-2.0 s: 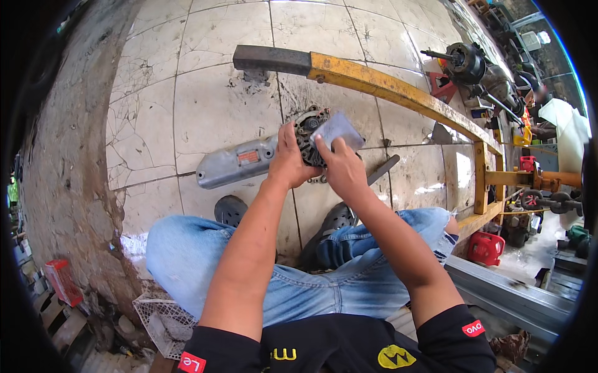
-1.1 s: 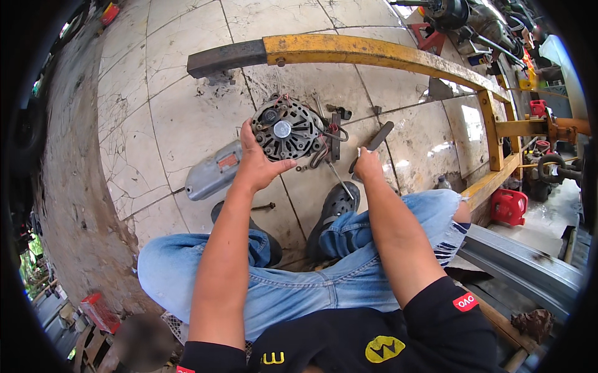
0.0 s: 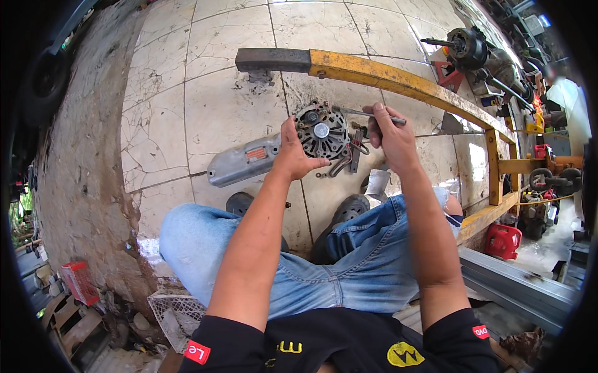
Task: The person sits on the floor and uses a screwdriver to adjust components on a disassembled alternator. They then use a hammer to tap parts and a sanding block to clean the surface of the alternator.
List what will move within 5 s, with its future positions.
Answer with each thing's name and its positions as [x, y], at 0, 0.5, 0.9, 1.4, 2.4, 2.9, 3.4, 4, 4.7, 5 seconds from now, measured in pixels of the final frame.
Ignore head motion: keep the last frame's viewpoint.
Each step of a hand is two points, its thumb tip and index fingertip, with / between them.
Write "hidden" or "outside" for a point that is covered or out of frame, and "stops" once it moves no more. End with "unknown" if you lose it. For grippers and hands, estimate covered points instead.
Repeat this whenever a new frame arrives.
slim metal screwdriver: [372, 115] [368, 129] [374, 122] [356, 128] [365, 140] [357, 145] [371, 138] [353, 138] [368, 122] [360, 124]
right hand: [373, 110]/[365, 107] [376, 121]/[367, 124] [383, 116]/[375, 119] [362, 119]/[355, 121] [371, 133]/[363, 136] [343, 143]/[339, 139] [365, 132]/[360, 134] [344, 131]/[337, 128] [367, 115]/[360, 116] [354, 120]/[347, 120]

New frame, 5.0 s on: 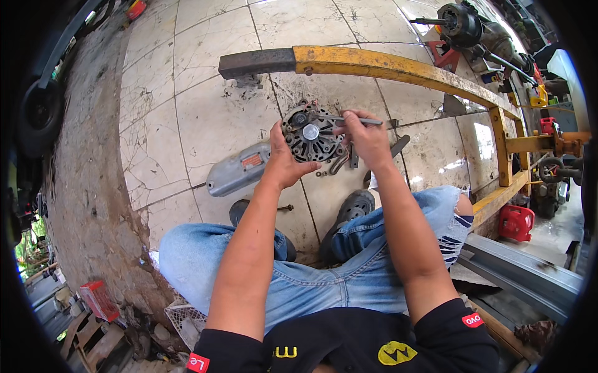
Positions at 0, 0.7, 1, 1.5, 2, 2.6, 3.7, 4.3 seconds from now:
slim metal screwdriver: [351, 119] [351, 127] [354, 127] [368, 123] [367, 126] [355, 137] [369, 135] [346, 117]
left hand: [319, 167]/[277, 121] [318, 167]/[277, 121] [318, 168]/[277, 121] [318, 167]/[276, 121] [318, 167]/[277, 120] [307, 168]/[279, 113] [312, 169]/[283, 125] [290, 153]/[290, 145]
right hand: [344, 116]/[337, 116] [344, 119]/[337, 120] [353, 118]/[346, 119] [362, 116]/[355, 118] [365, 119]/[359, 119] [349, 134]/[343, 132] [354, 122]/[350, 116] [319, 131]/[333, 117]

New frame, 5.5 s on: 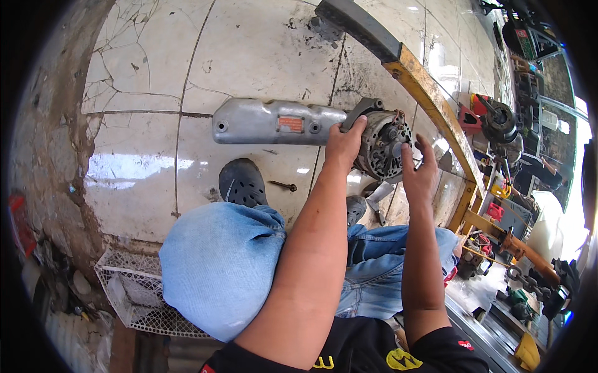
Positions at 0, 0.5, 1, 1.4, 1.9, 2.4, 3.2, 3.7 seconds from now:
round metal alternator: [381, 143] [389, 144] [391, 144] [394, 144] [382, 143] [372, 143] [374, 138] [367, 135]
slim metal screwdriver: hidden hidden hidden hidden [411, 160] [413, 154] [433, 180] [407, 179]
left hand: [363, 116]/[343, 126] [386, 133]/[350, 138] [390, 135]/[353, 137] [392, 137]/[356, 137] [363, 125]/[337, 131] [345, 118]/[333, 129] [363, 142]/[338, 107] [338, 154]/[335, 98]
right hand: [404, 145]/[418, 136] [415, 154]/[411, 143] [418, 152]/[413, 142] [419, 152]/[413, 141] [403, 150]/[409, 144] [393, 153]/[406, 142] [449, 173]/[428, 166] [404, 179]/[403, 167]

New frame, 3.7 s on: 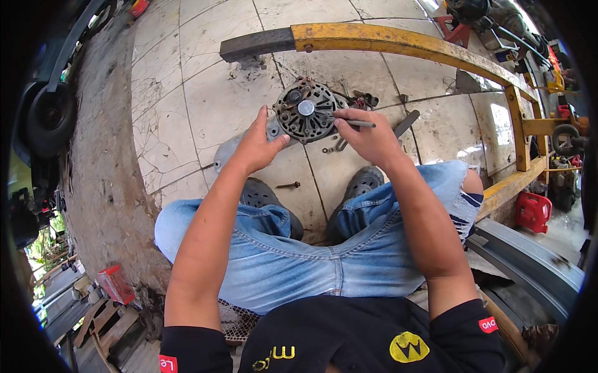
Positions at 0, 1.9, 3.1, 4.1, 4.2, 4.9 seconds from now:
slim metal screwdriver: [348, 121] [336, 138] [341, 140] [370, 114] [367, 116] [372, 108]
left hand: [286, 140]/[261, 105] [309, 151]/[276, 98] stops
right hand: [337, 123]/[337, 114] [323, 140]/[316, 132] [330, 140]/[321, 135] [356, 116]/[349, 114] [351, 116]/[343, 112] [358, 106]/[353, 103]

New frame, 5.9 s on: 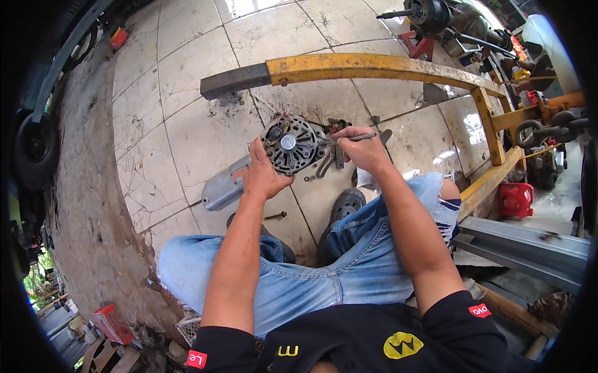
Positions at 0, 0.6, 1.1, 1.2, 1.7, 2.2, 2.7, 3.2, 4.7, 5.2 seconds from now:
slim metal screwdriver: [349, 138] [342, 138] [338, 128] [330, 127] [322, 134] [323, 133] [325, 135] [324, 136] [332, 125] [343, 138]
left hand: [290, 179]/[255, 136] [291, 177]/[256, 135] [288, 178]/[256, 134] [287, 177]/[256, 132] [286, 180]/[257, 132] stops
right hand: [338, 138]/[331, 136] [331, 137]/[325, 133] [325, 126]/[319, 125] [316, 128]/[310, 126] [310, 133]/[305, 130] [314, 135]/[310, 131] [314, 137]/[309, 133] [312, 135]/[307, 131] [321, 124]/[316, 121] [332, 136]/[327, 135]

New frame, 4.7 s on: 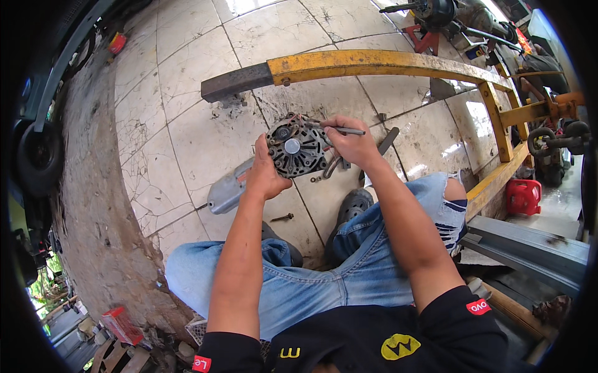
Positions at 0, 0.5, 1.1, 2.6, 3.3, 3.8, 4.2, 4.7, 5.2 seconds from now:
slim metal screwdriver: [336, 129] [348, 142] [334, 143] [333, 140] [315, 180] [323, 183] [320, 182] [316, 178] [323, 184]
left hand: [285, 183]/[259, 133] [288, 185]/[260, 137] [291, 183]/[261, 135] [290, 183]/[260, 136] [307, 179]/[265, 142] stops
right hand: [326, 128]/[321, 125] [337, 139]/[333, 138] [325, 144]/[320, 141] [322, 142]/[315, 139] [307, 173]/[296, 166] [313, 178]/[302, 172] [313, 177]/[300, 170] [308, 173]/[296, 167] [313, 178]/[303, 173]

